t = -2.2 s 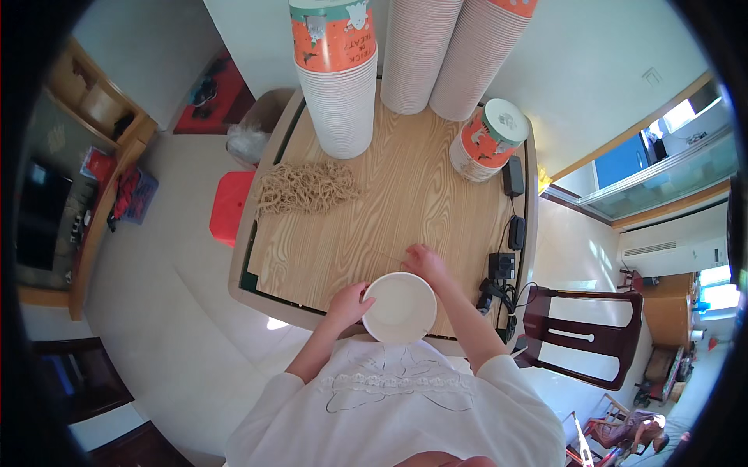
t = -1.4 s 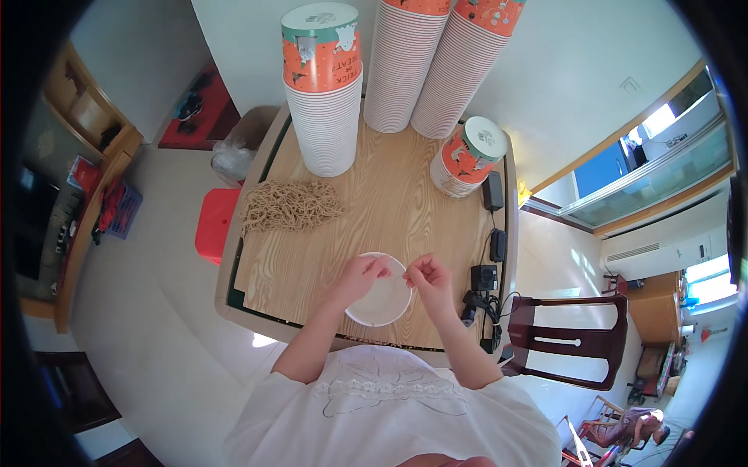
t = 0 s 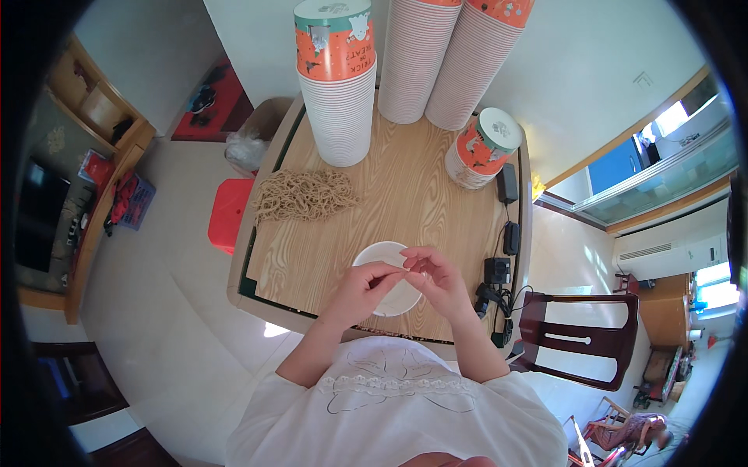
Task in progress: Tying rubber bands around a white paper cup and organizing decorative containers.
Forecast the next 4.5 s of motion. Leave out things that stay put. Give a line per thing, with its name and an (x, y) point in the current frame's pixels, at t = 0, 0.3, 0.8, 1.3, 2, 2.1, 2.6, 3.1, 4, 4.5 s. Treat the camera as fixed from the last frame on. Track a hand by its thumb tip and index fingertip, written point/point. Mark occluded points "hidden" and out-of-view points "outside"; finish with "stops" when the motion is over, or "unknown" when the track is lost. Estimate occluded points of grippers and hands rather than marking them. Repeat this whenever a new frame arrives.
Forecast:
short tan twine cord: (402, 272) (404, 270) (402, 271) (332, 295) (352, 285) (354, 284) (363, 280) (368, 279) (412, 270) (415, 269)
left hand: (397, 277)/(403, 273) (400, 277)/(402, 271) (403, 275)/(403, 269) (319, 260)/(318, 259) (377, 262)/(374, 261) (382, 257)/(378, 256) (406, 271)/(404, 270) (412, 272)/(408, 272) stops
right hand: (408, 273)/(408, 264) (412, 271)/(414, 267) (413, 268)/(412, 275) (568, 398)/(565, 406) outside outside outside (437, 255)/(434, 253) (422, 269)/(418, 262) (421, 270)/(417, 265)

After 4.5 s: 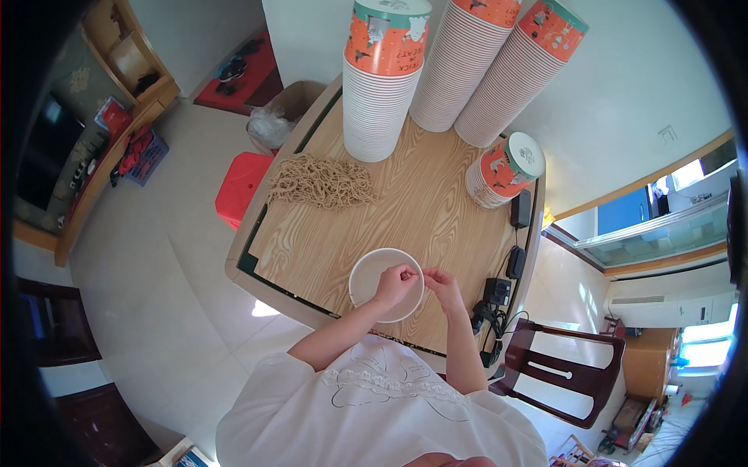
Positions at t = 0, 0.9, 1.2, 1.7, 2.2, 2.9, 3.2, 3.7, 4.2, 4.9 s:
orange Halloween paper bucket with white interior: (387, 285) (386, 285) (386, 285) (386, 285) (386, 285) (386, 285) (386, 285) (385, 285) (385, 286) (413, 309)

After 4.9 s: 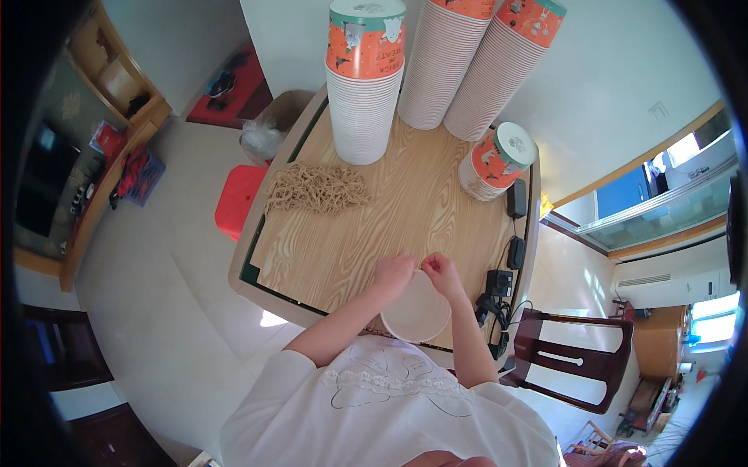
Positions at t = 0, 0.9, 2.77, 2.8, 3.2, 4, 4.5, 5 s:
short tan twine cord: (418, 272) (415, 283) (406, 284) (407, 284) (409, 282) (413, 290) (413, 292) (410, 286)
left hand: (411, 273)/(406, 270) (409, 271)/(409, 270) (397, 285)/(397, 280) (397, 284)/(397, 281) (399, 277)/(406, 275) (411, 281)/(411, 278) (406, 278)/(409, 279) (404, 276)/(407, 278)
right hand: (424, 266)/(425, 265) (416, 267)/(417, 265) (411, 269)/(413, 267) (411, 269)/(413, 267) (410, 267)/(410, 266) (416, 271)/(417, 270) (413, 276)/(416, 275) (416, 281)/(415, 277)

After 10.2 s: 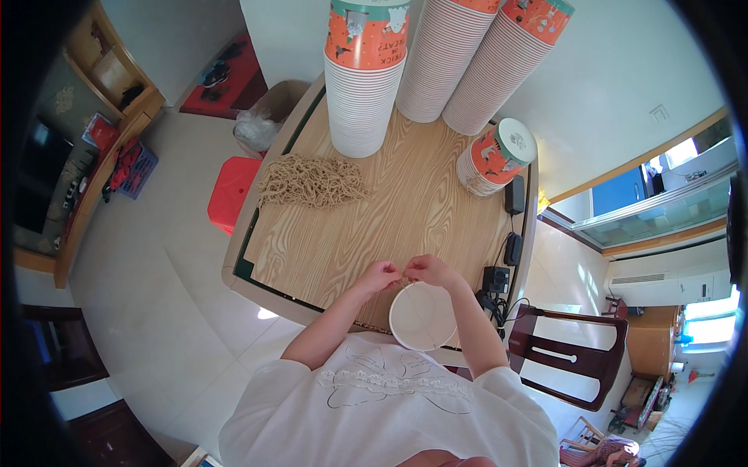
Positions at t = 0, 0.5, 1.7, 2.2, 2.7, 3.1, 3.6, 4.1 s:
orange Halloween paper bucket with white interior: (423, 315) (425, 317) (427, 318) (429, 316) (425, 314) (426, 313) (415, 286) (443, 251)
short tan twine cord: (407, 285) (403, 290) (409, 291) (421, 287) (422, 308) (455, 307) (451, 287) (472, 253)
left hand: (400, 274)/(400, 274) (397, 282)/(395, 280) (406, 280)/(403, 279) (404, 273)/(404, 271) (411, 275)/(407, 264) (403, 295)/(399, 275) (389, 267)/(389, 262) (417, 247)/(426, 233)
right hand: (408, 274)/(410, 276) (413, 279)/(415, 281) (416, 282)/(421, 284) (426, 274)/(427, 271) (418, 297)/(419, 290) (450, 282)/(449, 280) (442, 277)/(438, 271) (472, 246)/(471, 232)

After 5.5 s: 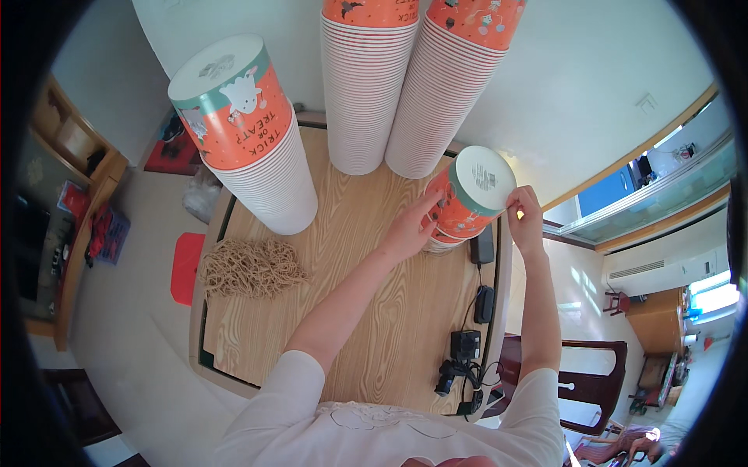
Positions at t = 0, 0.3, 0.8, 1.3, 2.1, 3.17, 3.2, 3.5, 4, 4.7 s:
orange Halloween paper bucket with white interior: (231, 103) (231, 103) (231, 103) (231, 103) (233, 99) (281, 350) (284, 357) (306, 394) (335, 384) (354, 358)
left hand: (433, 224)/(438, 193) (429, 231)/(436, 200) (428, 237)/(432, 206) (281, 216)/(278, 208) (208, 147)/(214, 149) (266, 340)/(260, 314) (270, 347)/(262, 318) (275, 370)/(266, 354) (308, 358)/(309, 345) (266, 278)/(264, 277)
right hand: (515, 205)/(513, 203) (505, 210)/(503, 210) (500, 213)/(497, 211) (419, 191)/(413, 176) (305, 124)/(303, 129) (366, 350)/(355, 354) (369, 357)/(358, 361) (392, 379)/(383, 384) (380, 346)/(378, 341) (406, 327)/(399, 334)

